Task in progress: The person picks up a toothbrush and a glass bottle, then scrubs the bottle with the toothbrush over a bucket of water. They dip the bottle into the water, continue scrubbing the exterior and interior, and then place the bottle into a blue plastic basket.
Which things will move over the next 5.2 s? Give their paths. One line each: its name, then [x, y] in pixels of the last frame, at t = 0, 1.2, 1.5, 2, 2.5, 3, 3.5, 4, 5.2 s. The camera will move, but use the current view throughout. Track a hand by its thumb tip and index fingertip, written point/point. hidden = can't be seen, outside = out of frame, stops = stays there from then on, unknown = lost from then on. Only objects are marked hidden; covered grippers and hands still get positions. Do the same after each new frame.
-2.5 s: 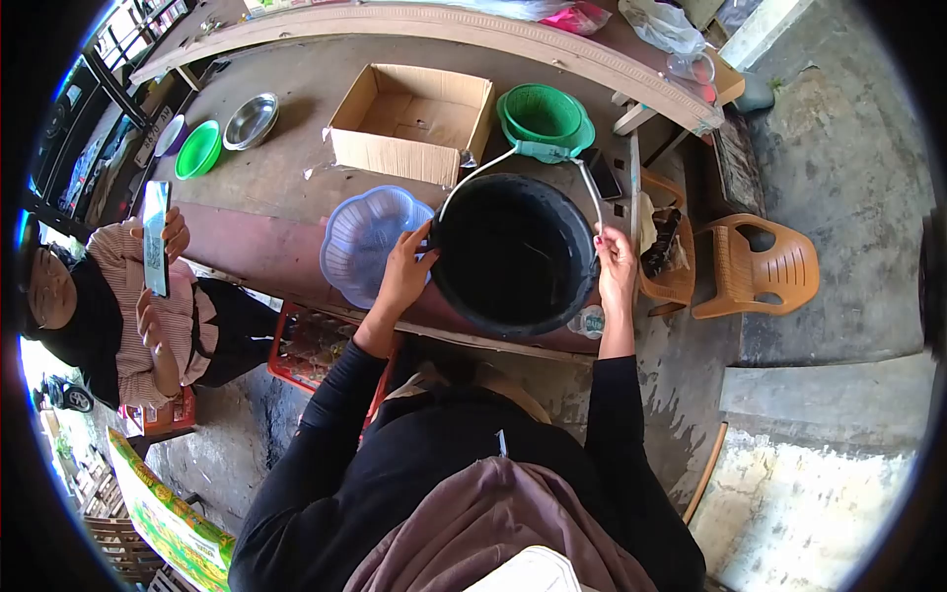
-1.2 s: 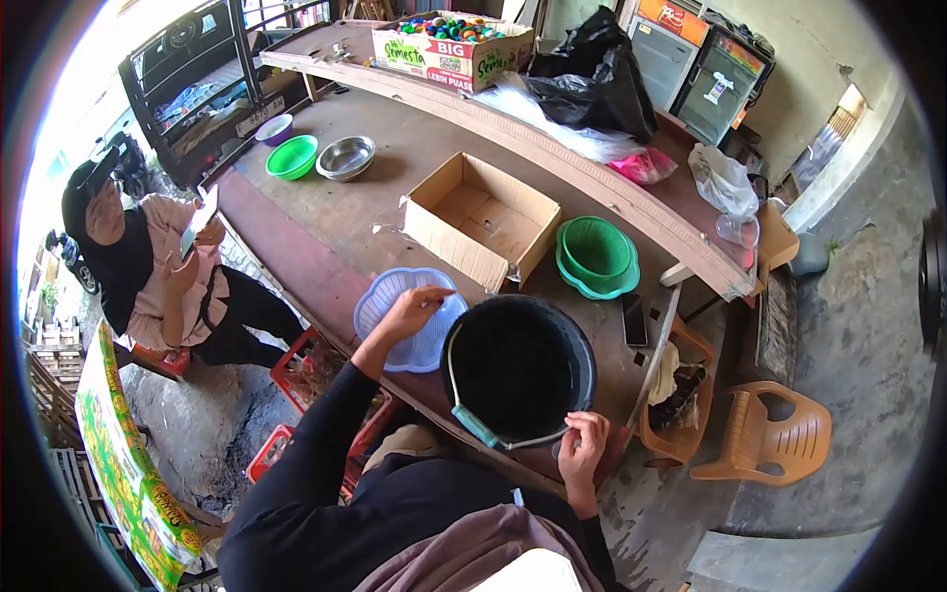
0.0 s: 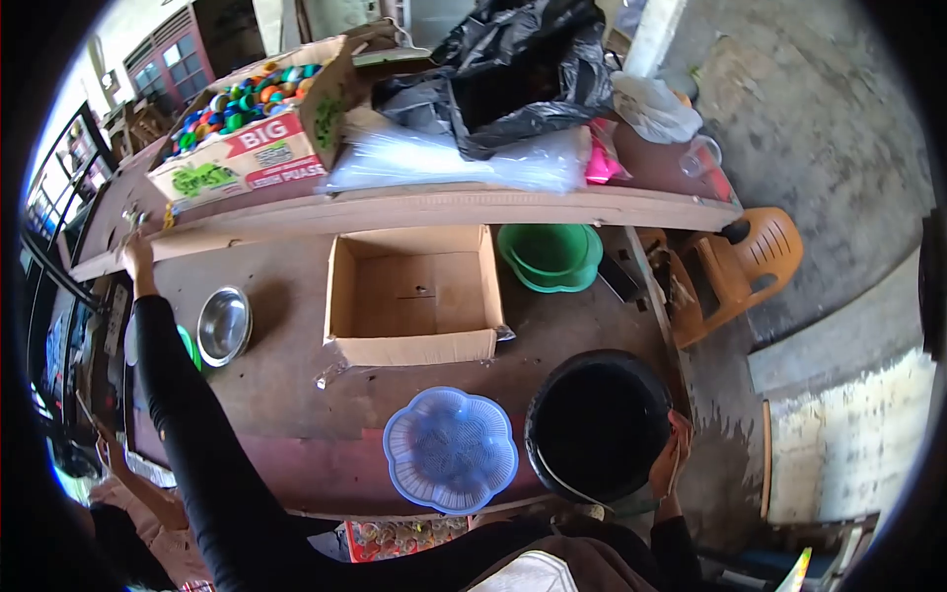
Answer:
pink and white toothbrush: hidden hidden hidden hidden hidden [112, 198] [179, 323] [456, 469] [571, 488]
left hand: [140, 228]/[139, 227] [153, 225]/[150, 226] [159, 220]/[154, 226] [154, 216]/[152, 218] [153, 210]/[149, 211] [137, 210]/[133, 209] [222, 343]/[209, 331] [491, 492]/[483, 485] [591, 506]/[585, 503]
right hand: [677, 425]/[672, 412] [675, 425]/[670, 412] [677, 425]/[672, 412] [679, 424]/[672, 413] [679, 423]/[672, 413] [677, 426]/[673, 413] [678, 420]/[673, 407] [670, 378]/[657, 358] [679, 447]/[669, 439]

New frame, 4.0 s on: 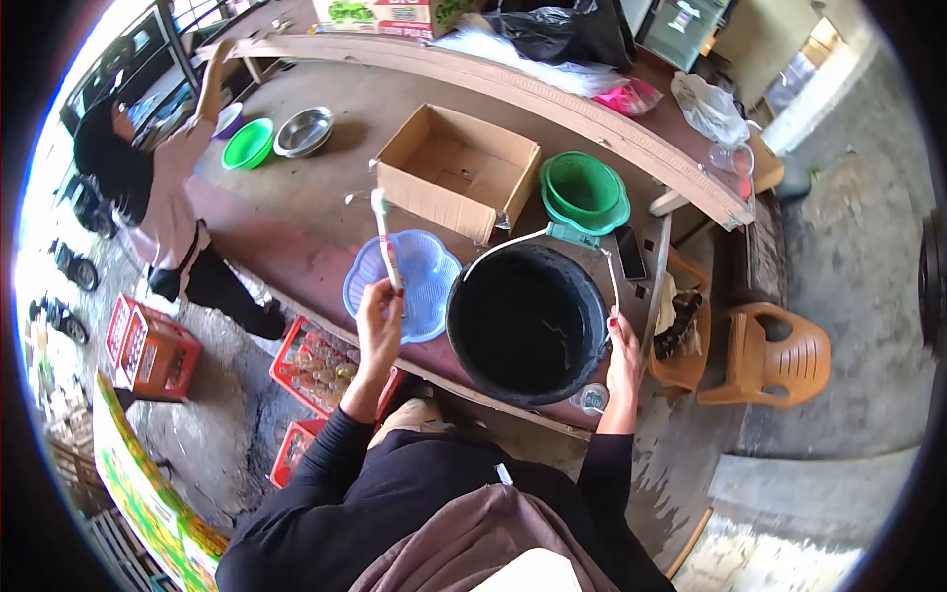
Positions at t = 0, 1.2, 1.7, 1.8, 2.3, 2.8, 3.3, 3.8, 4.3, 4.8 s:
pink and white toothbrush: [388, 249] [455, 309] [583, 334] [569, 330] [532, 339] [552, 347] [547, 344] stops
yellow drinking straw: hidden hidden hidden hidden hidden hidden [371, 377] [311, 378] [306, 358] [296, 349]
left hand: [399, 292]/[397, 280] [462, 354]/[458, 343] [521, 416]/[523, 397] [452, 392]/[453, 377] [343, 373]/[345, 367] [383, 375]/[378, 374] [348, 367]/[347, 369] [273, 375]/[273, 377] [310, 362]/[305, 357] [384, 377]/[380, 374]
right hand: [613, 315]/[614, 303] [587, 395]/[579, 371] [568, 369]/[563, 352] [566, 359]/[563, 344] [540, 357]/[540, 342] [555, 364]/[558, 354] [553, 361]/[555, 351] stops

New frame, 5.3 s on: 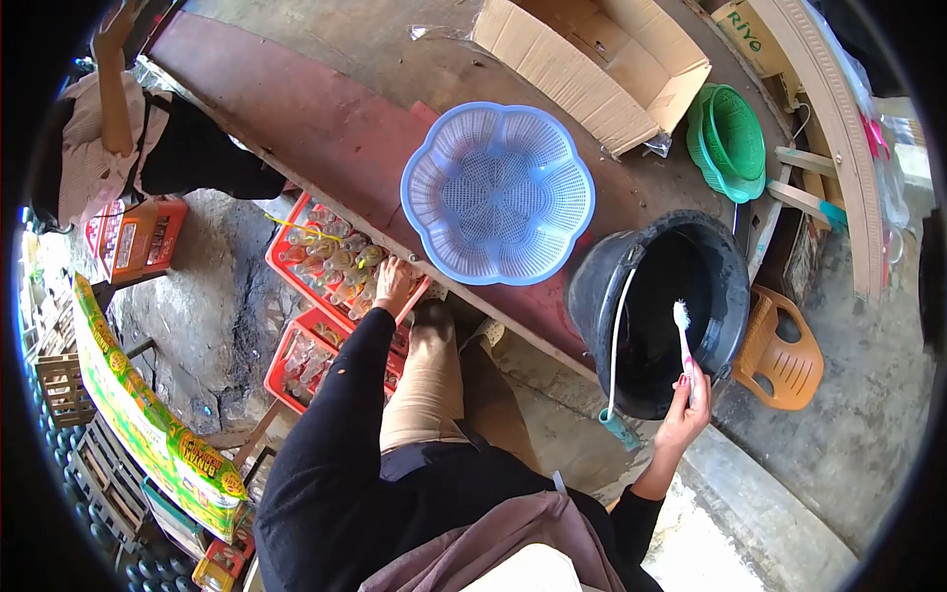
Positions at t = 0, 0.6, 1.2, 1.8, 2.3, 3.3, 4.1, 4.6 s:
pink and white toothbrush: [685, 345] [684, 338] [671, 348] [721, 351] [727, 365] [713, 363] [695, 348] [691, 342]
glass bottle with yellow label: [405, 281] [376, 285] [336, 321] [595, 430] [748, 399] [696, 357] [678, 368] [670, 328]
left hand: [408, 276]/[408, 267] [349, 285]/[338, 277] [292, 302]/[276, 284] [634, 337]/[626, 213] [779, 346]/[797, 321] [692, 327]/[694, 308] [639, 356]/[662, 350] [664, 309]/[670, 291]
right hand: [687, 376]/[688, 355] [686, 372]/[688, 352] [685, 371]/[689, 349] [727, 373]/[734, 357] [729, 387]/[732, 374] [706, 392]/[718, 372] [695, 378]/[697, 357] [692, 369]/[692, 349]

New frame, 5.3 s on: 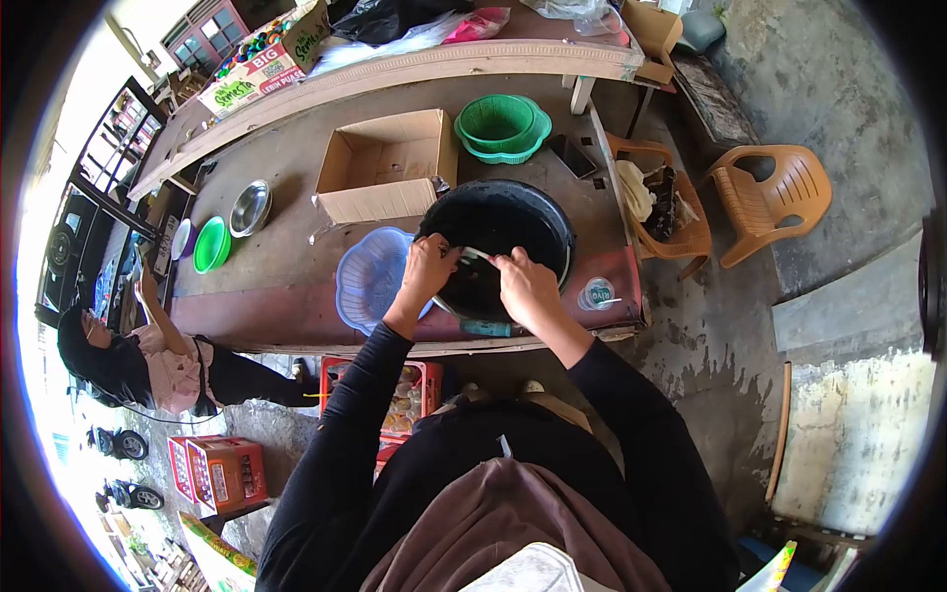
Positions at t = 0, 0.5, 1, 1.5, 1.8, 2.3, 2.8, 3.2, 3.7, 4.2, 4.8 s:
pink and white toothbrush: [490, 259] [485, 263] [504, 271] [509, 257] [505, 258] [510, 257] [493, 249] [487, 238] [468, 264] [496, 256] [497, 255]
left hand: [452, 245]/[445, 243] [459, 242]/[448, 247] [456, 252]/[448, 256] [463, 241]/[454, 230] [466, 235]/[450, 241] [461, 253]/[450, 249] [466, 249]/[459, 248] [410, 239]/[414, 246] [434, 283]/[432, 268] [438, 318]/[451, 306] [432, 280]/[423, 275]
right hand: [508, 267]/[507, 264] [502, 276]/[504, 278] [514, 278]/[518, 273] [521, 259]/[526, 264] [518, 265]/[520, 269] [521, 262]/[521, 262] [508, 258]/[507, 255] [506, 252]/[498, 239] [495, 273]/[481, 265] [514, 255]/[501, 252] [519, 262]/[508, 257]

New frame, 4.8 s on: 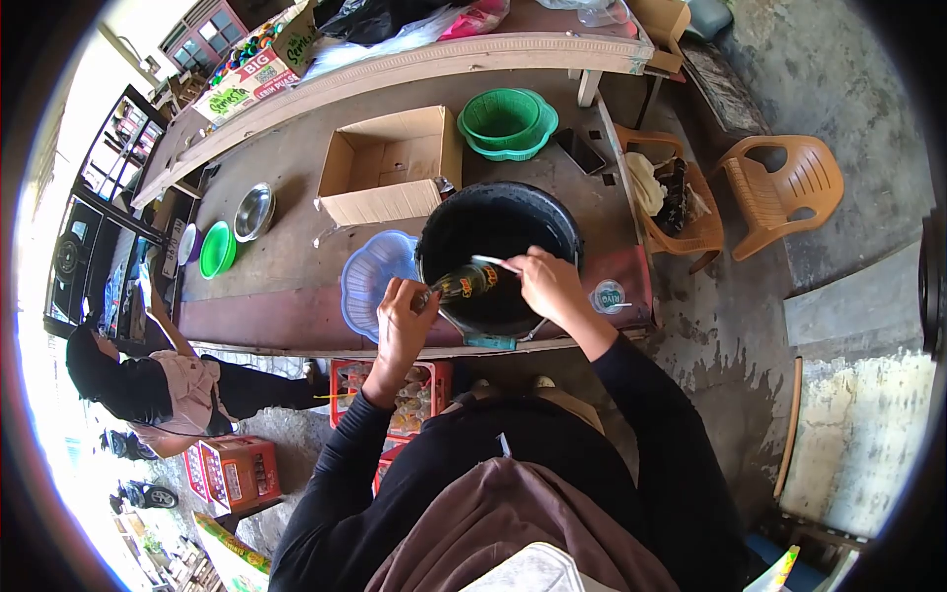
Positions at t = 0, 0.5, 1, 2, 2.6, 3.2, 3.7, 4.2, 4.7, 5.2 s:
pink and white toothbrush: [502, 263] [485, 266] [479, 264] [491, 260] [511, 258] [509, 268] [496, 267] [492, 270] [476, 277] [492, 261]
glass bottle with yellow label: [460, 284] [458, 282] [448, 282] [436, 277] [463, 298] [485, 308] [455, 291] [444, 272] [436, 264] [456, 266]
left hand: [435, 293]/[425, 288] [431, 281]/[429, 274] [418, 275]/[404, 270] [379, 284]/[375, 301] [431, 338]/[429, 325] [457, 362]/[472, 346] [430, 287]/[412, 288] [408, 244]/[394, 254] [414, 240]/[407, 254] [453, 260]/[444, 247]
right hand: [525, 270]/[513, 265] [510, 280]/[496, 267] [504, 276]/[497, 267] [518, 281]/[506, 263] [533, 260]/[521, 254] [534, 259]/[521, 260] [521, 267]/[512, 264] [511, 285]/[505, 269] [499, 294]/[493, 279] [504, 268]/[505, 267]

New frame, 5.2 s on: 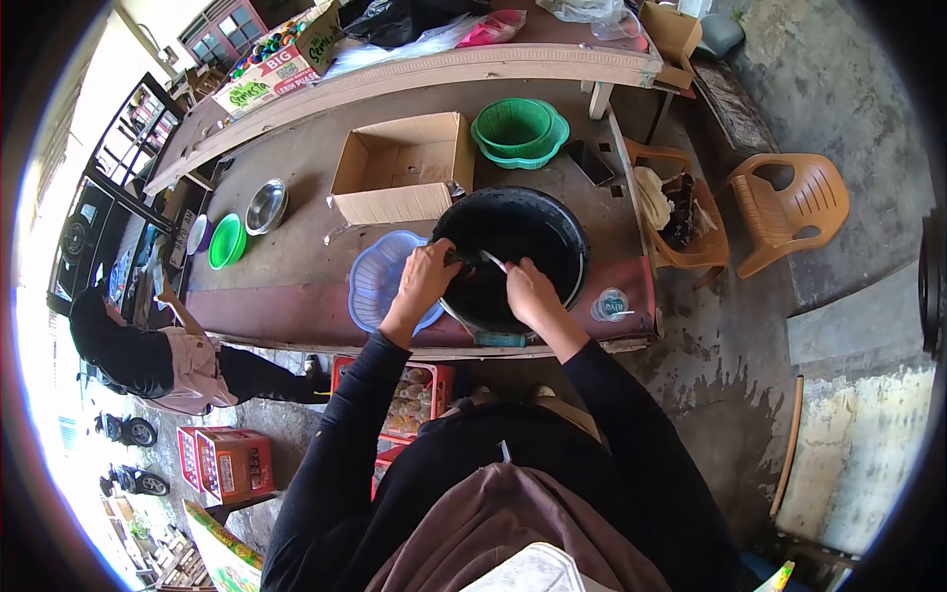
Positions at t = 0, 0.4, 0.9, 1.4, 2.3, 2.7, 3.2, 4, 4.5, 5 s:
pink and white toothbrush: [500, 263] [484, 257] [507, 240] [467, 253] [518, 257] [511, 259] [506, 269] [499, 253] [517, 253] [542, 247]
glass bottle with yellow label: [465, 266] [468, 253] [434, 235] [430, 260] [437, 266] [436, 261] [436, 262] [446, 266] [475, 263] [496, 254]
left hand: [461, 260]/[453, 247] [465, 232]/[450, 234] [384, 219]/[384, 230] [359, 267]/[368, 277] [383, 258]/[379, 262] [370, 258]/[365, 269] [381, 253]/[374, 261] [417, 247]/[407, 250] [480, 248]/[465, 236] [499, 247]/[484, 232]
right hand: [511, 271]/[512, 270] [500, 273]/[494, 258] [520, 260]/[514, 240] [492, 278]/[481, 259] [532, 258]/[530, 256] [526, 260]/[517, 259] [519, 271]/[515, 273] [518, 261]/[510, 256] [531, 259]/[527, 257] [554, 252]/[553, 253]

